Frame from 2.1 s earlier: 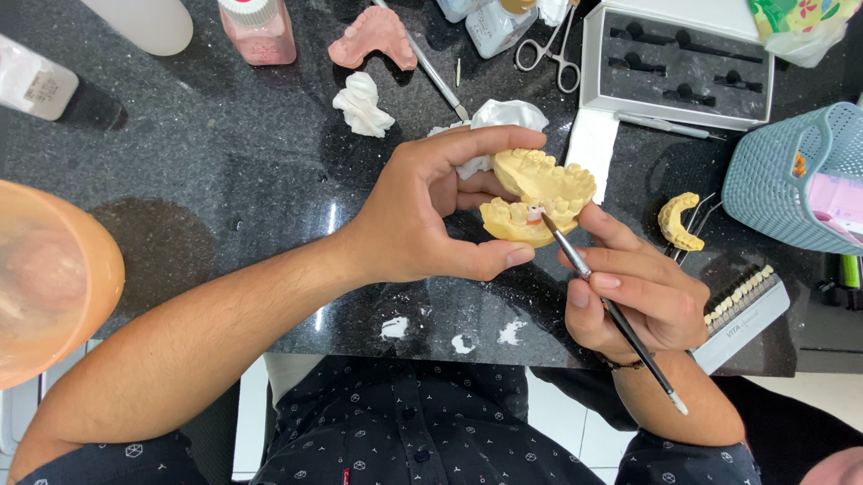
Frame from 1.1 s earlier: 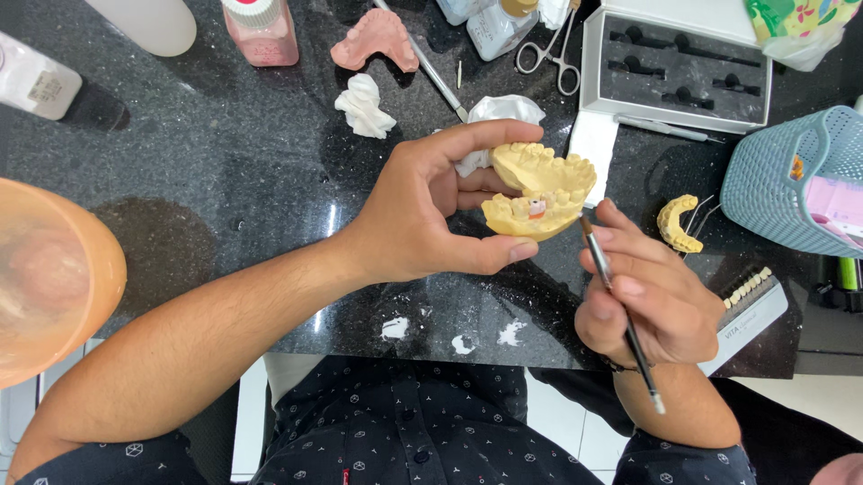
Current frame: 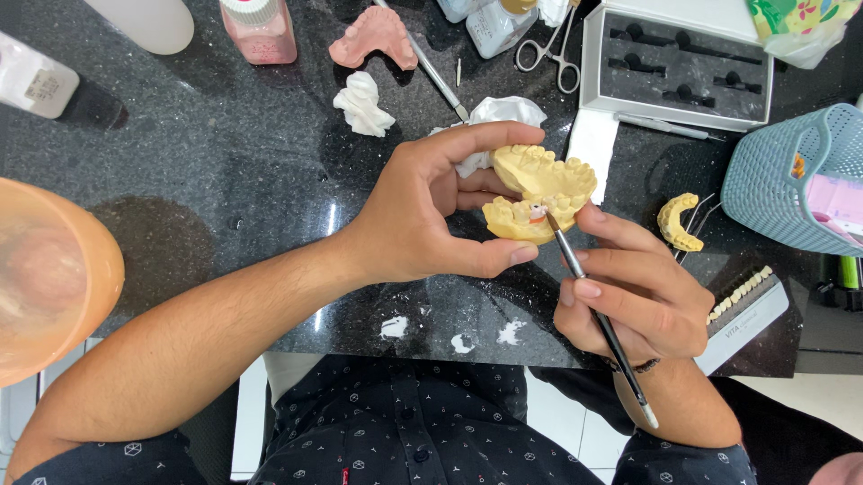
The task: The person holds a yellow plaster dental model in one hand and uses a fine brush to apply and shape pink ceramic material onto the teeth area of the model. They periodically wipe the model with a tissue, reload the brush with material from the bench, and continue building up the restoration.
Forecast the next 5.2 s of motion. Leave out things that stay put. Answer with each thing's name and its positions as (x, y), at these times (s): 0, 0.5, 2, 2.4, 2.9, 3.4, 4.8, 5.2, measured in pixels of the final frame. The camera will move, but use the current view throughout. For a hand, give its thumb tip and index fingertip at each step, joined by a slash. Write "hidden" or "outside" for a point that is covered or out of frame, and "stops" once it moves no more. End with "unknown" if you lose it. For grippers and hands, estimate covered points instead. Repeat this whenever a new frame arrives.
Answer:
yellow plaster dental model: (541, 194) (541, 191) (539, 193) (538, 194) (540, 194) (538, 194) (531, 179) (498, 100)
fine black-handled brush: (601, 319) (604, 323) (606, 320) (607, 324) (606, 327) (603, 328) (667, 286) (361, 298)
large white tissue: (500, 116) (498, 110) (496, 112) (496, 112) (499, 113) (497, 113) (491, 103) (429, 95)
left hand: (519, 258)/(534, 141) (521, 260)/(529, 135) (518, 262)/(527, 137) (517, 261)/(526, 140) (519, 261)/(528, 140) (519, 263)/(526, 139) (511, 237)/(525, 118) (486, 150)/(487, 49)
right hand: (561, 275)/(588, 272) (564, 278)/(599, 274) (571, 274)/(603, 271) (569, 276)/(602, 271) (572, 279)/(606, 275) (567, 277)/(603, 274) (640, 246)/(667, 242) (290, 288)/(288, 260)

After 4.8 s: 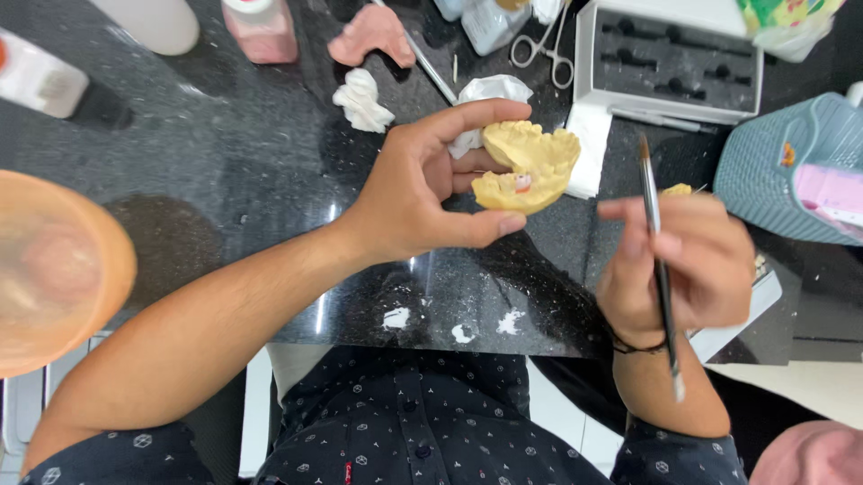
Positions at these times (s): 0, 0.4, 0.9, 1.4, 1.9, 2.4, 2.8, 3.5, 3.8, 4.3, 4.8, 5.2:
yellow plaster dental model: (529, 167) (497, 92) (488, 72) (458, 43) (468, 53) (501, 104) (516, 141) stops
fine black-handled brush: (661, 267) (371, 275) (169, 264) (717, 183) (741, 233) (620, 241) (577, 281) stops
large white tissue: (489, 94) (430, 89) (426, 62) (397, 24) (407, 20) (445, 45) (478, 73) (478, 68) stops
left hand: (511, 224)/(523, 109) (485, 141)/(485, 44) (488, 121)/(476, 21) (473, 91)/outside (475, 104)/(452, 12) (489, 157)/(489, 54) (497, 196)/(514, 87) stops
right hand: (634, 230)/(660, 225) (303, 267)/(302, 240) (86, 264)/(57, 253) (688, 142)/(691, 155) (676, 189)/(685, 199) (585, 168)/(615, 169) (539, 219)/(570, 221) (538, 225)/(572, 231) stops

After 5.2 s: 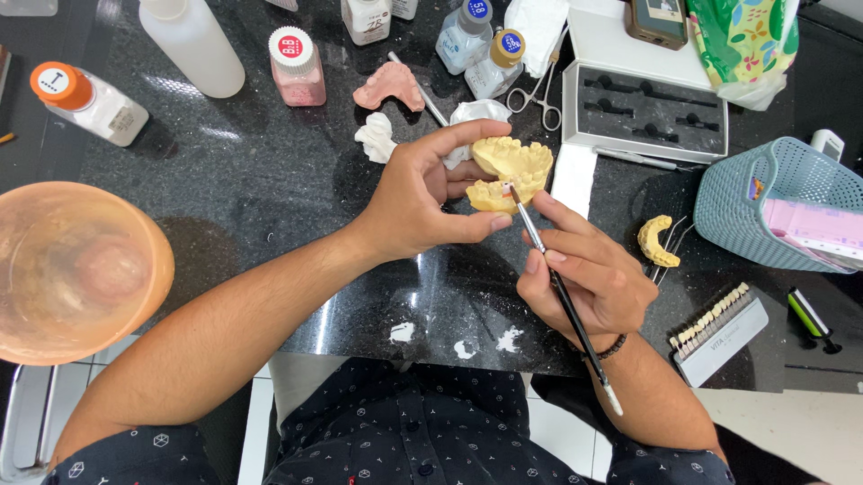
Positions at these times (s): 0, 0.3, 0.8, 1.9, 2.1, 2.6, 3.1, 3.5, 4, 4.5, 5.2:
yellow plaster dental model: (511, 175) (513, 175) (514, 176) (514, 180) (514, 178) (512, 176) (510, 174) (499, 144) (506, 176) (505, 182) (506, 184)
fine black-handled brush: (565, 299) (567, 300) (568, 302) (573, 306) (569, 304) (580, 308) (575, 308) (652, 263) (566, 299) (575, 309) (562, 307)
large white tissue: (479, 113) (481, 113) (481, 114) (483, 117) (481, 115) (481, 110) (476, 107) (424, 94) (441, 109) (441, 115) (443, 116)
left hand: (499, 223)/(508, 127) (501, 223)/(509, 128) (501, 225)/(510, 127) (502, 229)/(513, 130) (499, 229)/(511, 129) (500, 229)/(512, 124) (501, 225)/(506, 118) (494, 194)/(478, 105) (497, 227)/(510, 125) (495, 231)/(514, 139) (494, 230)/(513, 145)
right hand: (530, 245)/(563, 252) (529, 247)/(565, 253) (530, 247)/(565, 251) (541, 252)/(567, 254) (533, 249)/(561, 251) (544, 248)/(571, 250) (545, 249)/(571, 249) (670, 235)/(613, 175) (537, 249)/(561, 246) (538, 250)/(561, 250) (522, 250)/(546, 250)

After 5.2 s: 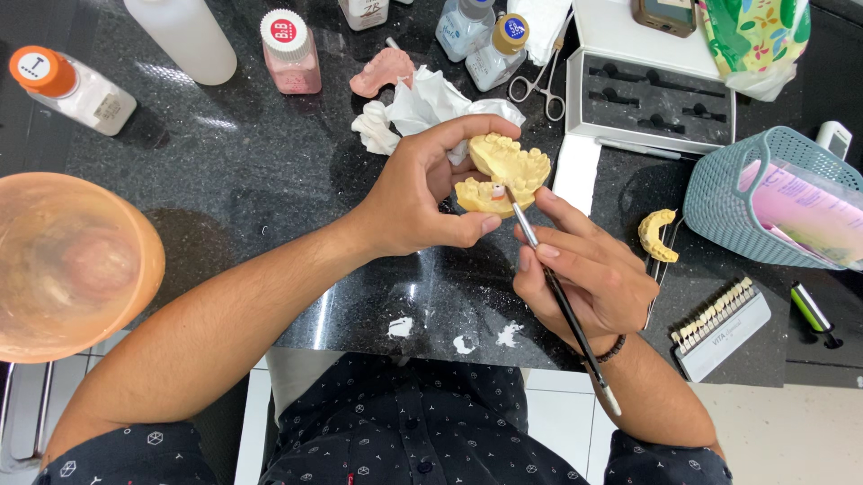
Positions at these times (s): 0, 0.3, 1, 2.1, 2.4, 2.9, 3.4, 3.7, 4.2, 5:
yellow plaster dental model: (506, 174) (505, 172) (507, 173) (507, 172) (503, 160) stops
fine black-handled brush: (562, 300) (561, 300) (563, 302) (559, 306) (607, 278) (601, 281) (587, 289) (586, 290) (584, 292) (578, 296)
large white tissue: (441, 104) (440, 102) (441, 103) (440, 102) (440, 90) (435, 87) (435, 88) (436, 94) stops
left hand: (494, 222)/(513, 135) (495, 224)/(516, 129) (498, 225)/(512, 134) (498, 224)/(512, 132) (487, 205)/(502, 109) (483, 198)/(508, 114) (476, 198)/(514, 116) (474, 198)/(514, 119) unknown
right hand: (522, 243)/(546, 241) (524, 241)/(549, 242) (526, 246)/(551, 247) (522, 248)/(552, 250) (565, 220)/(585, 207) (524, 216)/(542, 220) (515, 214)/(531, 215) (514, 215)/(530, 218) stops

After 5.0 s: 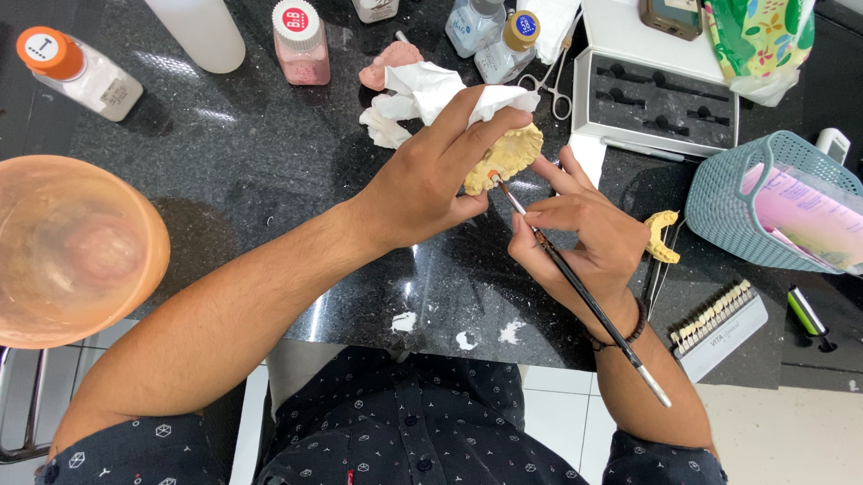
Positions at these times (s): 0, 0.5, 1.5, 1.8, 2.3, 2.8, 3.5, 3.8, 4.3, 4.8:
yellow plaster dental model: (506, 154) (506, 154) (507, 153) (509, 152) (521, 168) (523, 170) (522, 170) (521, 168) (519, 165) (490, 98)
fine black-handled brush: (583, 291) (581, 292) (577, 291) (595, 295) (581, 297) (578, 298) (582, 306) (577, 306) (605, 305) (310, 281)
large white tissue: (444, 89) (444, 88) (443, 89) (444, 87) (501, 117) (499, 115) (498, 114) (497, 111) (494, 109) (446, 90)
left hand: (483, 195)/(521, 113) (483, 195)/(522, 113) (485, 196)/(521, 114) (493, 197)/(514, 105) (510, 216)/(527, 127) (513, 221)/(532, 128) (513, 220)/(530, 127) (510, 219)/(528, 126) (508, 216)/(523, 125) (494, 145)/(486, 62)
right hand: (516, 214)/(533, 216) (514, 216)/(533, 219) (512, 215)/(531, 222) (526, 218)/(543, 219) (544, 239)/(567, 238) (534, 229)/(564, 236) (534, 233)/(565, 236) (530, 234)/(561, 239) (573, 228)/(594, 235) (206, 272)/(223, 252)

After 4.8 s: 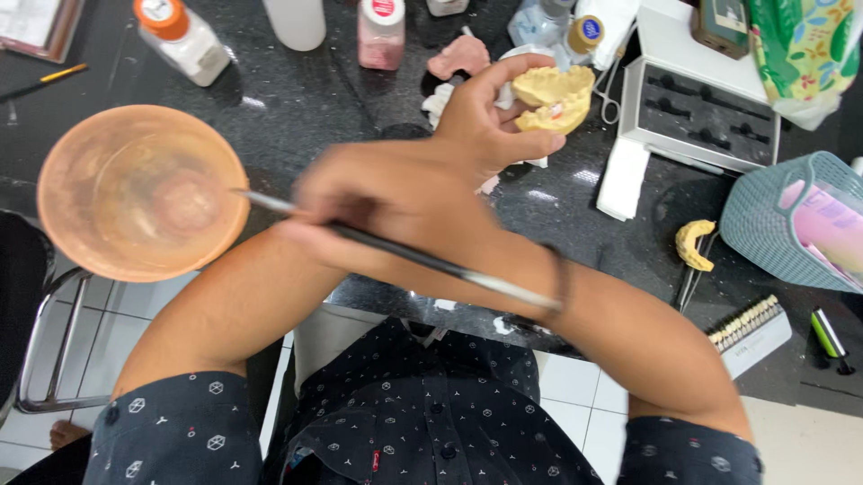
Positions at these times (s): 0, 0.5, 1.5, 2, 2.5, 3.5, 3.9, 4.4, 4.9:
yellow plaster dental model: (554, 100) (544, 77) (548, 85) (573, 139) (581, 158) stops
fine black-handled brush: (398, 249) (420, 218) (819, 289) (652, 259) (647, 284) (621, 287) (629, 282) stops
large white tissue: (512, 89) (500, 72) (518, 139) (553, 89) (569, 98) stops
left hand: (554, 144)/(553, 66) (562, 117)/(545, 35) (552, 123)/(552, 51) (563, 182)/(581, 99) (568, 205)/(595, 118) (569, 206)/(590, 115) (576, 207)/(594, 118) stops
right hand: (310, 231)/(326, 214) (373, 205)/(365, 179) (784, 229)/(804, 223) (615, 201)/(642, 202) (605, 224)/(630, 227) (585, 227)/(616, 232) (599, 235)/(633, 236) (593, 232)/(625, 235) (602, 234)/(634, 237)

